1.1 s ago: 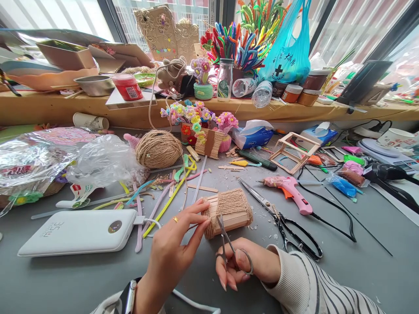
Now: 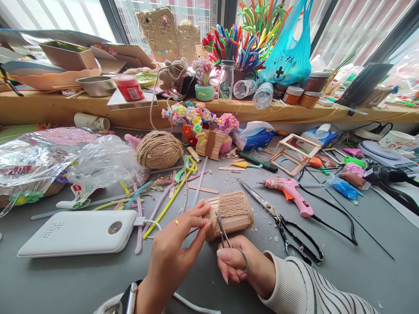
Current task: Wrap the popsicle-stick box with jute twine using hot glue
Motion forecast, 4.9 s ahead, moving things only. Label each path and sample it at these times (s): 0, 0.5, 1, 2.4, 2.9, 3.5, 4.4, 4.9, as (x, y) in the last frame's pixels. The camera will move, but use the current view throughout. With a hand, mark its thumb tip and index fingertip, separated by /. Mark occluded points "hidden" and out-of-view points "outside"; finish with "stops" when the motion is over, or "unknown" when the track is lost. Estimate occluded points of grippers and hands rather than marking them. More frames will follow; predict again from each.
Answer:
small metal scissors: (226, 240) (224, 237) (224, 237) (221, 246) (286, 213) (286, 206) (285, 220) (268, 242)
jute twine strand: (187, 198) (187, 198) (187, 198) (187, 198) (187, 198) (187, 198) (187, 198) (236, 250)
left hand: (206, 226)/(208, 227) (206, 227)/(208, 228) (206, 228)/(208, 228) (202, 225)/(205, 226) (206, 242)/(220, 236) (208, 238)/(221, 234) (213, 241)/(221, 241) (227, 252)/(233, 249)
right hand: (217, 250)/(225, 280) (216, 249)/(223, 280) (218, 247)/(222, 279) (216, 269)/(226, 282) (292, 219)/(281, 251) (277, 211)/(262, 230) (254, 222)/(252, 222) (240, 252)/(235, 247)

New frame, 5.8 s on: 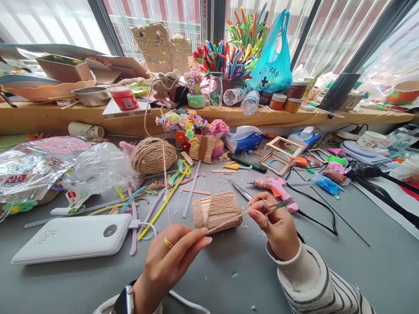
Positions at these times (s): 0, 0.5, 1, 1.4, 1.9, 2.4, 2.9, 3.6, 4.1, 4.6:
small metal scissors: (272, 208) (273, 203) (269, 212) (264, 212) (259, 204) (254, 204) (253, 202) (253, 203) (253, 203) (259, 209)
jute twine strand: (226, 222) (208, 218) (222, 218) (231, 222) (228, 214) (226, 215) (146, 211) stops
left hand: (203, 239)/(205, 232) (168, 233)/(171, 226) (196, 233)/(200, 219) (215, 228)/(223, 224) (208, 222)/(219, 217) (209, 219)/(218, 215) (211, 216)/(210, 201) (213, 213)/(208, 194) (213, 215)/(206, 195) (214, 221)/(198, 193)
right hand: (249, 210)/(249, 215) (253, 203)/(253, 206) (245, 216)/(245, 222) (241, 218)/(240, 221) (241, 206)/(240, 213) (233, 215)/(238, 219) (233, 212)/(238, 221) (233, 212)/(236, 219) (233, 211)/(235, 219) (236, 217)/(238, 218)

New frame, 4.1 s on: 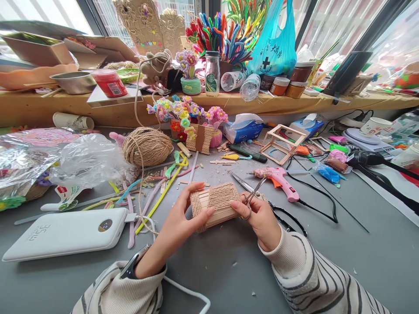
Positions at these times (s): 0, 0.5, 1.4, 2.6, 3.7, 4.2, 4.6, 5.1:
small metal scissors: (253, 194) (259, 200) (257, 203) (254, 204) (255, 199) (269, 189) (266, 191) (249, 190)
left hand: (212, 207)/(204, 187) (213, 213)/(196, 185) (213, 222)/(185, 180) (211, 218)/(190, 181) (206, 212)/(202, 205) (203, 209)/(206, 204) (202, 209)/(205, 208) (191, 208)/(194, 206)
right hand: (231, 203)/(234, 210) (235, 208)/(238, 209) (235, 212)/(242, 216) (234, 210)/(238, 214) (235, 205)/(237, 210) (256, 185)/(241, 194) (247, 194)/(250, 197) (249, 197)/(249, 198)

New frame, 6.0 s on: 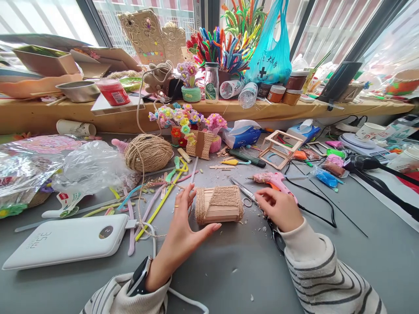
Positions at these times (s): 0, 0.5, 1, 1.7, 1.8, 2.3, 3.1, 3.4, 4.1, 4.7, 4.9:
pink hot glue gun: (276, 182) (275, 181) (281, 173) (258, 187) (258, 187) (255, 188) (257, 188) (259, 187) (261, 185) (263, 184) (265, 184)
left hand: (216, 221)/(194, 185) (213, 218)/(193, 184) (208, 224)/(194, 185) (214, 224)/(193, 188) (214, 223)/(193, 188) stops
right hand: (255, 194)/(255, 198) (269, 189)/(280, 188) (276, 181)/(285, 181) (257, 198)/(265, 184) (257, 198)/(265, 183) (257, 197)/(264, 186) (260, 195)/(266, 185) (261, 195)/(268, 185) (264, 194)/(270, 184) (267, 193)/(273, 181) (268, 192)/(275, 181)

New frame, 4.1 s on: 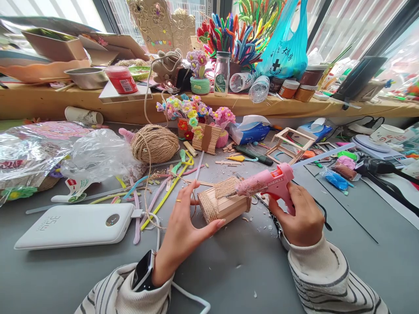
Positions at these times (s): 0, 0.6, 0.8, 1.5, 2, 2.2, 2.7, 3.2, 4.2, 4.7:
pink hot glue gun: (272, 182) (274, 182) (275, 182) (278, 180) (279, 181) (280, 181) (283, 179) (286, 179) (295, 182) (296, 185)
right hand: (272, 191)/(281, 182) (275, 191)/(283, 179) (276, 190)/(285, 179) (280, 190)/(288, 176) (280, 189)/(289, 179) (282, 189)/(289, 179) (286, 188)/(292, 179) (291, 188)/(295, 177) (300, 192)/(305, 177) (300, 195)/(308, 178)

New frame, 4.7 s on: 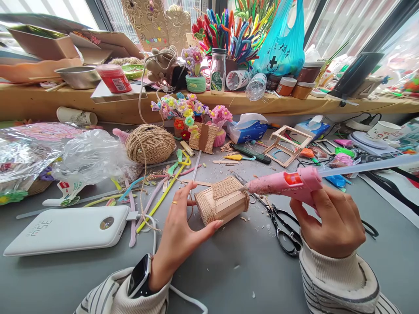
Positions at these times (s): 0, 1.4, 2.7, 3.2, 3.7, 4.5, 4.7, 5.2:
twine-wrapped popsicle-stick box: (222, 201) (221, 201) (214, 201) stops
pink hot glue gun: (293, 184) (311, 168) (287, 184) stops
jute twine strand: (142, 202) (142, 202) (234, 230) (221, 206) (216, 202) (217, 208) (217, 209) (214, 217)
left hand: (217, 218)/(196, 184) (210, 214)/(193, 182) (212, 256)/(232, 248) (205, 210)/(207, 211) (188, 204)/(195, 204) (191, 211)/(199, 209) (190, 213)/(199, 212) (189, 215)/(194, 222)
right hand: (297, 194)/(305, 177) (300, 177)/(313, 172) (251, 246)/(242, 212) (237, 208)/(235, 209) (246, 191)/(244, 186) (235, 210)/(233, 202) (232, 214)/(232, 205) (231, 214)/(230, 214)

